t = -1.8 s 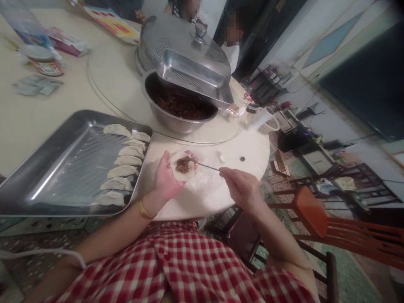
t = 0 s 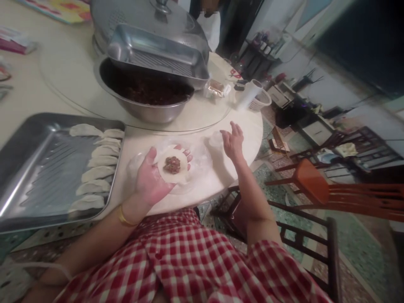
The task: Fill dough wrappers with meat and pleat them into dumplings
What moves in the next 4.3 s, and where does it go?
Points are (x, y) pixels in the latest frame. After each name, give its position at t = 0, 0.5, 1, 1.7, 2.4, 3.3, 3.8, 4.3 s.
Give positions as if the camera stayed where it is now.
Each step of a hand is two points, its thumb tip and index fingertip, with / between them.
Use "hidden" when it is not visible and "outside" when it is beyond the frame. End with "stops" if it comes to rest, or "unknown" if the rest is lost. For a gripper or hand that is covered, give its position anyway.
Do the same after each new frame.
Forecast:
dumpling wrapper with meat filling: (172, 166) (171, 170) (167, 169) (175, 176) (174, 180) (179, 183) (165, 176) (160, 167)
left hand: (156, 148)/(181, 146) (149, 150)/(175, 146) (141, 150)/(172, 144) (152, 156)/(182, 152) (151, 157)/(183, 154) (162, 159)/(192, 157) (143, 156)/(174, 151) (127, 153)/(161, 142)
right hand: (225, 132)/(220, 132) (184, 180)/(181, 163) (195, 195)/(189, 177) (218, 143)/(210, 137) (213, 147)/(207, 140) (180, 180)/(172, 167) (154, 211)/(150, 178) (167, 213)/(157, 188)

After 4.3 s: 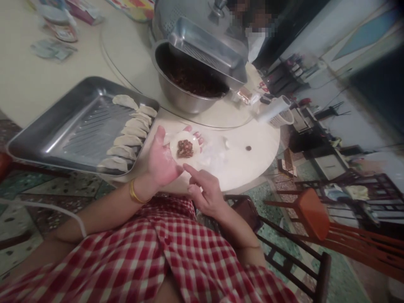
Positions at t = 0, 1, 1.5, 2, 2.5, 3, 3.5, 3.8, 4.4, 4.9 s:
dumpling wrapper with meat filling: (185, 149) (187, 155) (189, 156) (193, 158) (197, 164) (197, 164) (198, 168) (199, 166) (200, 164) (193, 166)
left hand: (162, 127)/(191, 127) (170, 132)/(198, 135) (175, 133)/(199, 138) (180, 134)/(203, 141) (198, 150)/(212, 148) (205, 166)/(210, 159) (201, 160)/(211, 157) (199, 159)/(208, 154) (193, 162)/(195, 155) (191, 165)/(191, 165)
right hand: (187, 188)/(181, 165) (197, 183)/(187, 170) (206, 176)/(201, 167) (204, 175)/(204, 173) (202, 179)/(198, 181) (202, 177)/(200, 177) (206, 167)/(206, 166) (204, 164)/(208, 154) (210, 165)/(205, 163) (201, 165)/(202, 159)

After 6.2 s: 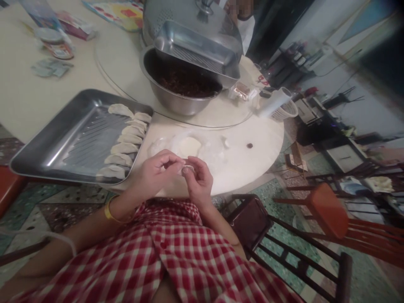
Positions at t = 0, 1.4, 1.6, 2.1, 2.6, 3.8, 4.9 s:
dumpling wrapper with meat filling: (184, 168) (173, 172) (174, 173) (174, 173) (174, 173) (175, 180) (177, 186)
left hand: (179, 163)/(182, 164) (172, 169)/(172, 169) (173, 170)/(171, 172) (174, 173)/(175, 173) (172, 172)/(171, 172) (169, 177)/(172, 178) (169, 187)/(171, 188)
right hand: (184, 171)/(188, 159) (179, 177)/(179, 164) (175, 179)/(180, 163) (181, 173)/(181, 164) (183, 173)/(182, 165) (182, 182)/(182, 173) (182, 192)/(188, 185)

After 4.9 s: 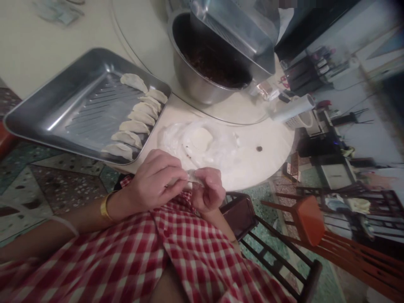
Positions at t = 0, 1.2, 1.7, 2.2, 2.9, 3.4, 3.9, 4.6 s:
dumpling wrapper with meat filling: (193, 179) (188, 160) (191, 169) (192, 170) (192, 169) (192, 170) (194, 167) (197, 167)
left hand: (182, 179)/(185, 181) (187, 157)/(188, 155) (184, 166)/(184, 164) (188, 174)/(185, 172) (189, 173)/(189, 172) (191, 169)/(195, 166) (190, 164)/(190, 165) (194, 171)/(195, 170)
right hand: (195, 186)/(210, 182) (202, 162)/(200, 145) (201, 177)/(197, 173) (206, 169)/(202, 168) (203, 170)/(201, 170) (201, 177)/(197, 172) (204, 177)/(205, 170) (206, 168)/(203, 169)

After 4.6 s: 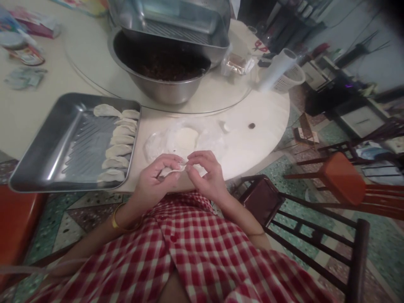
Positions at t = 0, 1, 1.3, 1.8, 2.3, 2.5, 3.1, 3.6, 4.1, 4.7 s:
dumpling wrapper with meat filling: (179, 168) (178, 171) (179, 171) (181, 173) (181, 175) (180, 176) (181, 180) (183, 179) (182, 179) (178, 179)
left hand: (178, 173)/(179, 172) (178, 169)/(179, 169) (179, 169)/(180, 169) (180, 170)/(182, 164) (182, 176)/(185, 157) (187, 176)/(187, 155) (190, 188)/(190, 150) (189, 185)/(194, 162) (187, 188)/(192, 157) (188, 185)/(194, 179)
right hand: (188, 167)/(186, 168) (185, 175)/(182, 170) (188, 174)/(185, 173) (187, 175)/(183, 169) (190, 177)/(186, 162) (187, 174)/(180, 168) (185, 177)/(177, 171) (183, 179)/(177, 167) (179, 181)/(172, 169) (178, 178)/(171, 168)

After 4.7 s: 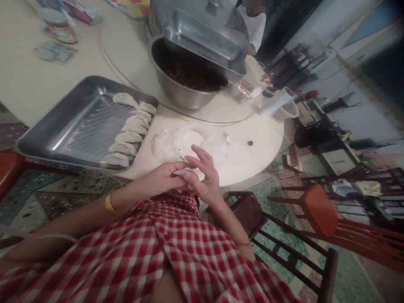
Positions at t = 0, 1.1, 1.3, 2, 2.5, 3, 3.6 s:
dumpling wrapper with meat filling: (184, 173) (116, 128) (112, 106) (116, 107) (116, 107) (118, 107) (120, 108)
left hand: (192, 181)/(197, 177) (127, 131)/(127, 125) (120, 107)/(118, 102) (120, 105)/(119, 103) (118, 102)/(119, 103) (121, 104)/(124, 104) (122, 104)/(125, 105)
right hand: (185, 172)/(180, 161) (199, 164)/(195, 158) (203, 162)/(199, 159) (209, 160)/(206, 157) stops

